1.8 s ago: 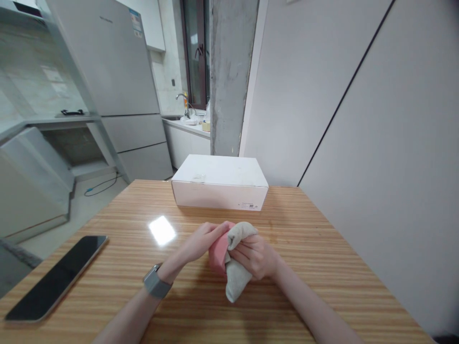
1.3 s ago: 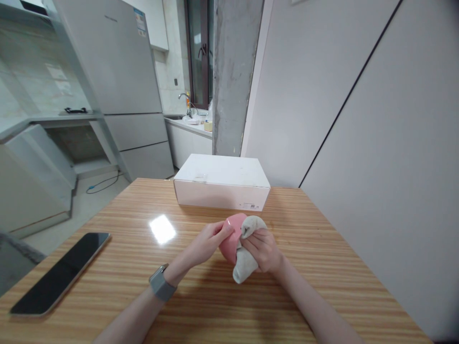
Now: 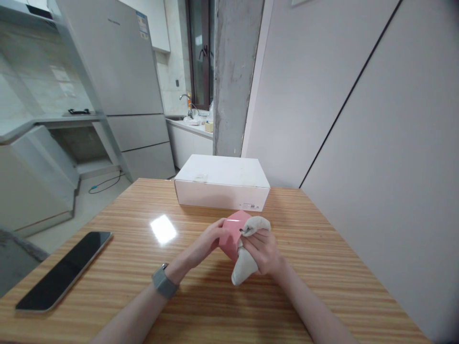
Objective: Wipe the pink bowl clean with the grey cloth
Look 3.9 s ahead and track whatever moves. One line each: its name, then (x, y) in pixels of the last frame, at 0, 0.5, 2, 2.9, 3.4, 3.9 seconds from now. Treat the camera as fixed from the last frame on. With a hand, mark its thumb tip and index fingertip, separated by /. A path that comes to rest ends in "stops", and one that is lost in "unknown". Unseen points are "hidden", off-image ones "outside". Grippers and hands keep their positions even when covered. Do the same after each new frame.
pink faceted bowl: (233, 235) hidden (225, 246) (226, 250) (239, 230) (226, 252)
grey cloth: (247, 251) (242, 264) (240, 260) (243, 264) (253, 248) (244, 269)
right hand: (243, 257)/(236, 246) (237, 266)/(231, 261) (235, 266)/(233, 260) (239, 264)/(236, 265) (248, 256)/(245, 248) (238, 272)/(231, 265)

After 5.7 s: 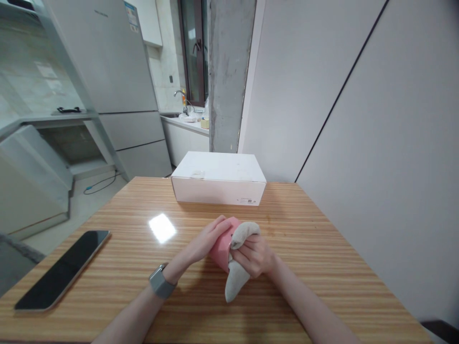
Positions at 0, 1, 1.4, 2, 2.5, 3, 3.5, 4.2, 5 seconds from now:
pink faceted bowl: (223, 245) (221, 217) (232, 242) (235, 225) (232, 239) (232, 224) (234, 231) (234, 234) (227, 219)
grey cloth: (239, 261) (264, 207) (243, 211) (250, 212) (241, 218) (244, 210) (246, 211) (244, 215) (246, 231)
left hand: (232, 219)/(232, 229) (207, 200)/(219, 201) (223, 216)/(235, 226) (224, 211)/(234, 208) (221, 212)/(234, 221) (221, 208)/(233, 208) (222, 212)/(234, 219) (223, 213)/(233, 212) (233, 241)/(219, 195)
right hand: (233, 260)/(230, 256) (274, 200)/(268, 198) (243, 216)/(237, 222) (252, 211)/(247, 208) (244, 216)/(239, 216) (251, 214)/(244, 209) (249, 212)/(245, 209) (250, 216)/(244, 216) (246, 211)/(235, 208)

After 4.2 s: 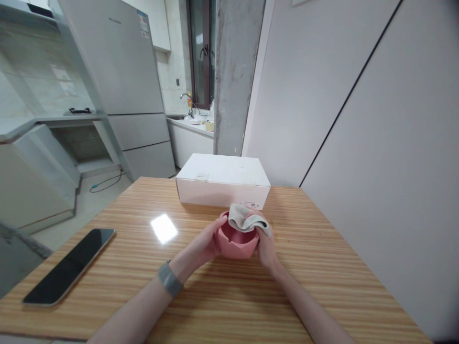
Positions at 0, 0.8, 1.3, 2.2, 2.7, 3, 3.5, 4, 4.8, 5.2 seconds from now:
pink faceted bowl: (237, 238) (231, 222) (220, 213) (276, 223) (305, 228) (307, 229) (308, 231) (303, 229) stops
grey cloth: (248, 220) (249, 235) (257, 255) (334, 291) (338, 293) (338, 295) (343, 297) stops
left hand: (227, 216)/(237, 216) (237, 245)/(223, 198) (223, 220)/(214, 203) unknown
right hand: (254, 220)/(248, 220) (250, 216)/(239, 212) (270, 233)/(253, 236) (343, 270)/(337, 258) (346, 275)/(336, 270) (349, 276)/(340, 270) (358, 271)/(349, 262) (256, 278)/(256, 287) (245, 286)/(244, 299) (244, 286)/(244, 300)

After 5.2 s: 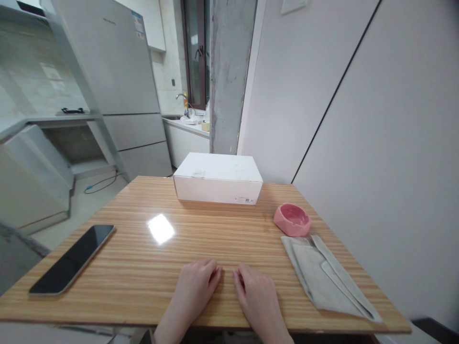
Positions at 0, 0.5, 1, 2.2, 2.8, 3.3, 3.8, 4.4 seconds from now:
pink faceted bowl: (293, 220) (293, 220) (293, 220) (293, 220) (293, 220) (293, 220) (299, 219) (186, 208)
left hand: (217, 267)/(215, 278) (217, 267)/(215, 279) (218, 267)/(215, 279) (218, 268)/(215, 279) (218, 268)/(215, 279) (274, 245)/(267, 229) (314, 225)/(290, 199) (197, 211)/(186, 192)
right hand: (238, 272)/(238, 283) (237, 271)/(238, 283) (238, 272)/(238, 284) (238, 272)/(238, 284) (238, 271)/(238, 284) (251, 275)/(249, 286) (256, 279)/(251, 286) (255, 279)/(255, 291)

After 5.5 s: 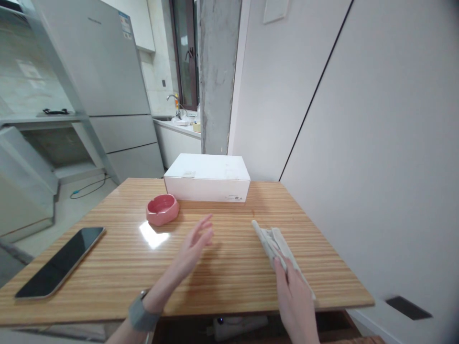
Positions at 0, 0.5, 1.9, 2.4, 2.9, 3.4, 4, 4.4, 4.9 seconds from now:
pink faceted bowl: (163, 209) (163, 209) (163, 209) (163, 209) (163, 209) (163, 209) (163, 209) (187, 210) (212, 211)
grey cloth: (278, 254) (176, 276) (127, 264) stops
left hand: (209, 228)/(209, 215) (170, 257)/(176, 236) (206, 258)/(205, 266) (206, 260)/(205, 268) (207, 260)/(205, 268) (206, 260)/(205, 268) (193, 235)/(193, 232) unknown
right hand: (275, 267)/(275, 249) (229, 287)/(223, 269) (229, 261)/(229, 270) (228, 261)/(229, 270) (228, 261)/(229, 270) (228, 260)/(229, 271) (223, 262)/(230, 272) (226, 259)/(230, 269) (227, 259)/(229, 266)

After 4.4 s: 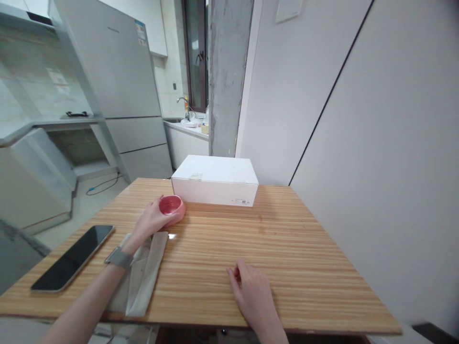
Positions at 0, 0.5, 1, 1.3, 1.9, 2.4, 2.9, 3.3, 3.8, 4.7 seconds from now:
pink faceted bowl: (193, 213) (218, 216) (219, 215) (220, 214) (220, 214) (220, 214) (220, 212) (227, 213) (224, 226) (214, 223)
grey cloth: (140, 272) (140, 272) (140, 272) (140, 272) (183, 252) (262, 286) (257, 222) (243, 206) (234, 211) (224, 221)
right hand: (231, 268)/(235, 279) (233, 268)/(235, 276) (233, 269)/(235, 278) (233, 271)/(234, 280) (240, 270)/(222, 270) (261, 263)/(252, 264) (259, 213)/(258, 213) (244, 200)/(238, 200) (236, 227)/(231, 210) (220, 242)/(212, 227)

